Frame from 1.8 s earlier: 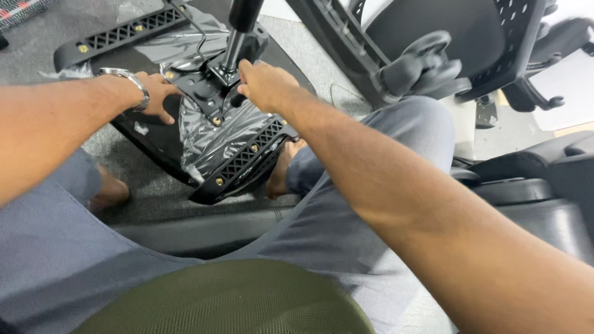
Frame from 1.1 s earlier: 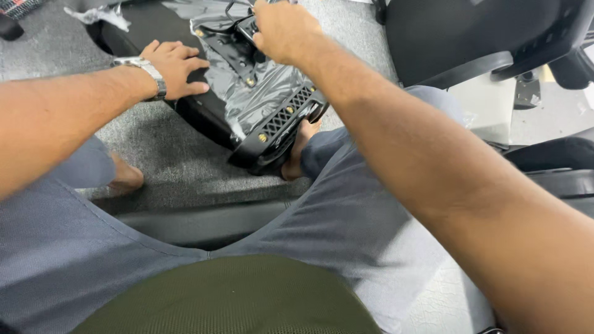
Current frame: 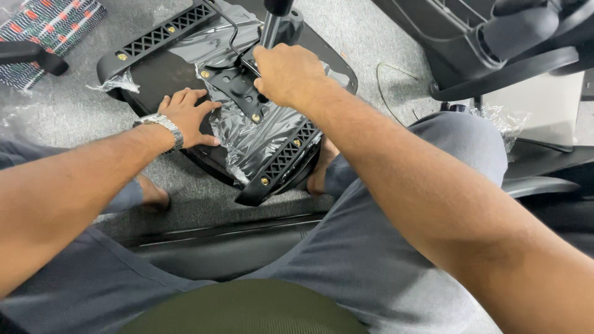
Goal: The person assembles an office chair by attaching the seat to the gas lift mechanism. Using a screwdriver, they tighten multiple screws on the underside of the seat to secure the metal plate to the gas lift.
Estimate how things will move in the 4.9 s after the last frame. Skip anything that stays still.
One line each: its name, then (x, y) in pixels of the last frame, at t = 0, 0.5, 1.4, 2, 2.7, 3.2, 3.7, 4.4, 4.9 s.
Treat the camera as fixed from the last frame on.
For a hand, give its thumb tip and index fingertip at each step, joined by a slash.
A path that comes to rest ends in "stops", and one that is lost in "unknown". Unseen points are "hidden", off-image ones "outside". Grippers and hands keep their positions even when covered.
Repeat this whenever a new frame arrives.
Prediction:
black office chair seat with gas lift: (232, 97) (234, 94) (233, 98) (237, 99) (231, 114) (238, 72) (255, 64) (234, 99) (238, 95)
black-handled screwdriver: (263, 96) (263, 95) (263, 95) (308, 59) (258, 77) (310, 64) (363, 50) (271, 25) (278, 19)
left hand: (217, 145)/(219, 105) (222, 143)/(227, 101) (222, 141)/(226, 99) (166, 95)/(136, 101) (161, 106)/(171, 122) (177, 72)/(188, 68) (189, 47)/(200, 45) (190, 115)/(209, 129) (266, 27)/outside
right hand: (259, 85)/(269, 67) (256, 90)/(267, 76) (262, 86)/(268, 73) (287, 35)/(302, 35) (258, 29)/(263, 32) unknown

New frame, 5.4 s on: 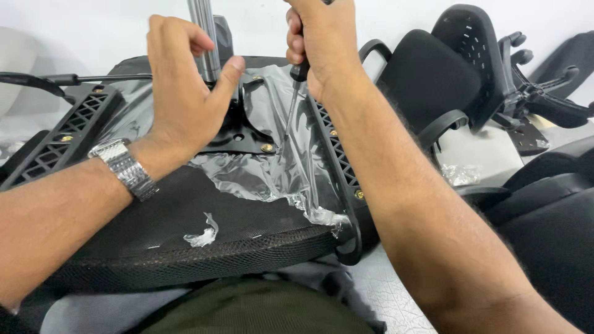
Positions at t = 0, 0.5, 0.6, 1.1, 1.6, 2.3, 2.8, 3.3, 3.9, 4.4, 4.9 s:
black office chair seat with gas lift: (204, 167) (202, 167) (202, 167) (202, 167) (202, 167) (202, 167) (209, 150) (206, 148) (204, 145) (201, 149) (209, 147)
black-handled screwdriver: (299, 72) (293, 63) (295, 59) (290, 48) (291, 60) (300, 62) (302, 64) (306, 62) (289, 101) (275, 93) (276, 95)
left hand: (242, 67)/(209, 49) (276, 152)/(274, 136) (273, 151)/(273, 135) (269, 147)/(273, 134) (272, 146)/(274, 132) (224, 51)/(194, 52) (229, 96)/(211, 49) outside (166, 57)/(155, 65) (198, 93)/(177, 101) (203, 98)/(186, 104)
right hand: outside/(299, 12) outside outside outside outside outside/(322, 0) outside/(319, 2) (292, 2)/(296, 14) (256, 106)/(264, 94) (246, 102)/(263, 106) (254, 106)/(267, 109)

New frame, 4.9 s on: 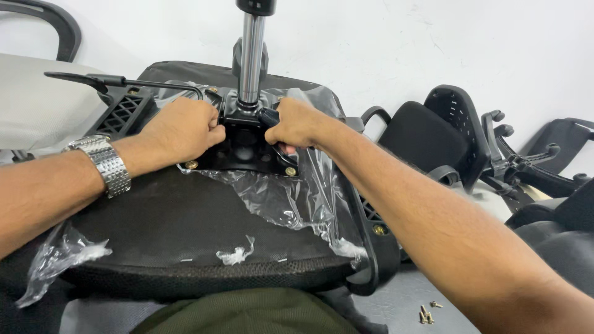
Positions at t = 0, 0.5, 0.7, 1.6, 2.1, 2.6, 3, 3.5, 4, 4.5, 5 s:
black-handled screwdriver: (292, 133) (326, 74) (331, 85) (309, 93) (308, 95) (304, 97) (313, 99) (307, 93) (307, 96) stops
left hand: (224, 131)/(205, 135) (230, 127)/(208, 126) (274, 142)/(271, 137) (295, 159)/(291, 156) (295, 160)/(287, 157) (293, 163)/(291, 162) (293, 162)/(288, 160) (292, 160)/(287, 160) (289, 159)/(285, 160) (289, 165)/(287, 162) (285, 169)/(288, 166)
right hand: (271, 141)/(283, 145) (294, 53)/(310, 67) (339, 11)/(338, 35) (318, 32)/(316, 47) (320, 19)/(317, 14) outside/(299, 29) (339, 13)/(321, 37) (335, 13)/(304, 16) (332, 13)/(307, 21) (337, 11)/(322, 25) (335, 6)/(310, 32)

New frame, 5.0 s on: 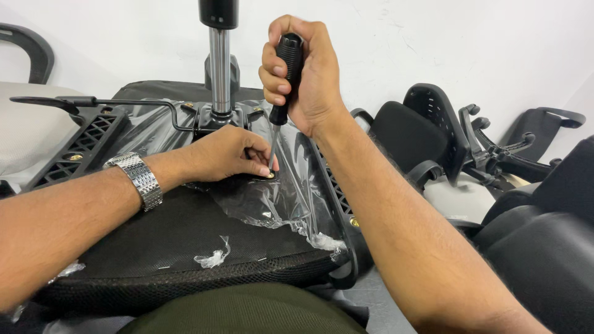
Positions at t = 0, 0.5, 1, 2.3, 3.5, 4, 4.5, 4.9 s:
right hand: (297, 16)/(276, 41) (292, 12)/(289, 43) (302, 17)/(290, 32) (301, 13)/(290, 41) (300, 17)/(284, 32) (301, 18)/(285, 35) (296, 16)/(279, 39) (293, 21)/(269, 29)

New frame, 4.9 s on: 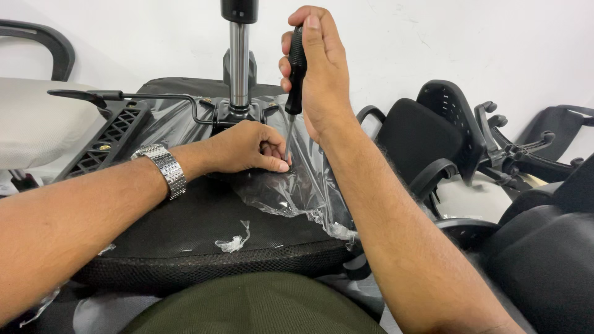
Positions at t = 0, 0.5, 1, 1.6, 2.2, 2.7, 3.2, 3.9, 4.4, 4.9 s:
right hand: (312, 18)/(289, 26) (299, 21)/(282, 25) (313, 10)/(289, 27) (322, 18)/(294, 27) (323, 20)/(297, 30) (322, 20)/(300, 18) (321, 25)/(301, 37) (322, 19)/(294, 51) (322, 19)/(295, 30) (319, 22)/(294, 29)

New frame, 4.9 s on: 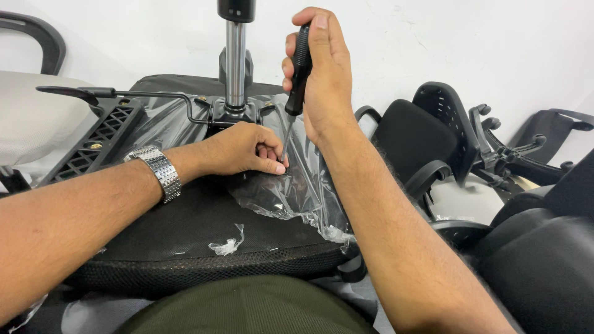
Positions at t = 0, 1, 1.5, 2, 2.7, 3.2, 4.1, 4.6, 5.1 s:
right hand: (321, 20)/(296, 27) (321, 25)/(295, 28) (320, 22)/(297, 31) (313, 21)/(295, 29) (326, 14)/(300, 31) (320, 22)/(294, 28) (323, 16)/(302, 37) (314, 17)/(290, 40) (312, 11)/(288, 56)

